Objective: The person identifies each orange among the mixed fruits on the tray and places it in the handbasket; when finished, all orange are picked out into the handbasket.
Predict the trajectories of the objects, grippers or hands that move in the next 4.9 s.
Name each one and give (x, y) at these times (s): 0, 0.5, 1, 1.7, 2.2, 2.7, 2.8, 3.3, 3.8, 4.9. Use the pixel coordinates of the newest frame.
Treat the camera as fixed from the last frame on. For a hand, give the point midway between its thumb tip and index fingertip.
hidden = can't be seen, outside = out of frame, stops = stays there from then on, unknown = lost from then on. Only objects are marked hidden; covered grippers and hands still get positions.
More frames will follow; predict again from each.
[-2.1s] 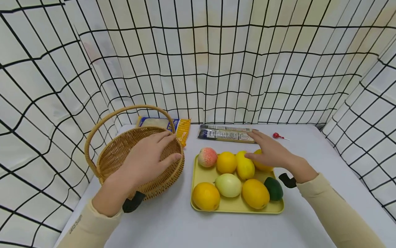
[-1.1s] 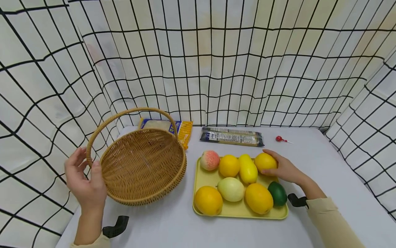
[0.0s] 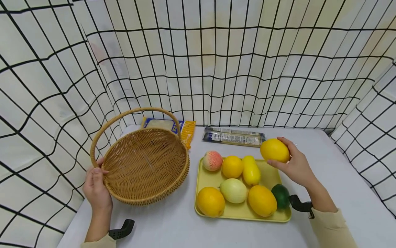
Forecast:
small orange: (275, 152) (256, 146) (231, 148) (193, 151) (178, 160) (166, 171) (164, 174) (164, 179) (165, 183) (171, 179)
left hand: (98, 169) (98, 171) (100, 172) (100, 173) (101, 173) (101, 174) (102, 174) (103, 176) (109, 175) (108, 174)
right hand: (264, 148) (246, 142) (220, 144) (184, 148) (168, 158) (156, 170) (155, 172) (154, 177) (156, 180) (163, 169)

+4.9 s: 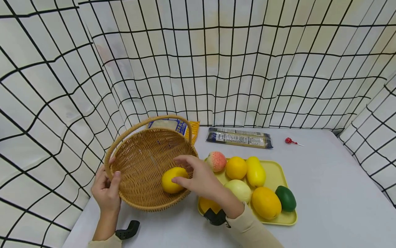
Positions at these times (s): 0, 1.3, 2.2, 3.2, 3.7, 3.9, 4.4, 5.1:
small orange: (174, 180) (167, 177) stops
small orange: (236, 168) (236, 168) (236, 168) (235, 169) (237, 164) (239, 160) (232, 151) (208, 158)
right hand: (166, 169) (225, 149) (228, 156) (226, 165) (228, 159) (229, 155) (223, 146) (201, 152)

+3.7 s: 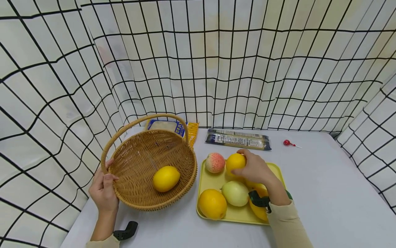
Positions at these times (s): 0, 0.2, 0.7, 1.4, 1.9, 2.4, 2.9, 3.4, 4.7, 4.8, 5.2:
small orange: (236, 165) (238, 160) (231, 152) (207, 158) (195, 163) (181, 169) (168, 180) (145, 178) stops
right hand: (227, 161) (228, 156) (223, 147) (200, 153) (187, 158) (172, 165) (158, 177) (160, 177) (183, 170) (186, 173) (191, 188)

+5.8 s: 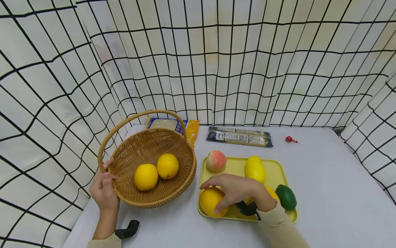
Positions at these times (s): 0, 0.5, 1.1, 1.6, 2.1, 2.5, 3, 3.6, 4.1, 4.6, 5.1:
large orange: (213, 202) (212, 203) (211, 197) (213, 179) (211, 161) (204, 162) (190, 164) (168, 169) (159, 174) (158, 180) (157, 185)
right hand: (200, 199) (200, 202) (199, 197) (202, 177) (202, 158) (195, 158) (181, 161) (156, 167) (148, 171) (147, 177) (145, 181)

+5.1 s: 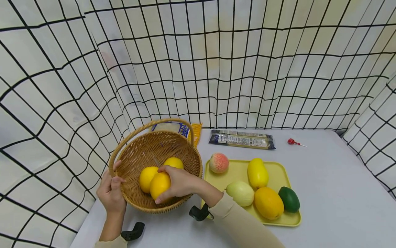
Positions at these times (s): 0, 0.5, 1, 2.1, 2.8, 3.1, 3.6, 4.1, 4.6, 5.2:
right hand: (150, 183) (151, 178) (156, 174) (202, 174) (233, 173) (246, 176) (256, 181) (257, 192) (258, 198) (259, 204)

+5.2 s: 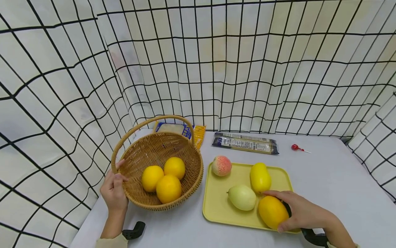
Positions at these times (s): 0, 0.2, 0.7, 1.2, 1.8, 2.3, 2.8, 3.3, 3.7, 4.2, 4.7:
large orange: (273, 212) (274, 211) (274, 198) (267, 183) (258, 174) (233, 171) (210, 164) (195, 164) (189, 163) (182, 165) (181, 167)
right hand: (261, 208) (261, 206) (264, 192) (260, 178) (249, 168) (223, 166) (201, 161) (186, 160) (179, 160) (171, 162) (171, 163)

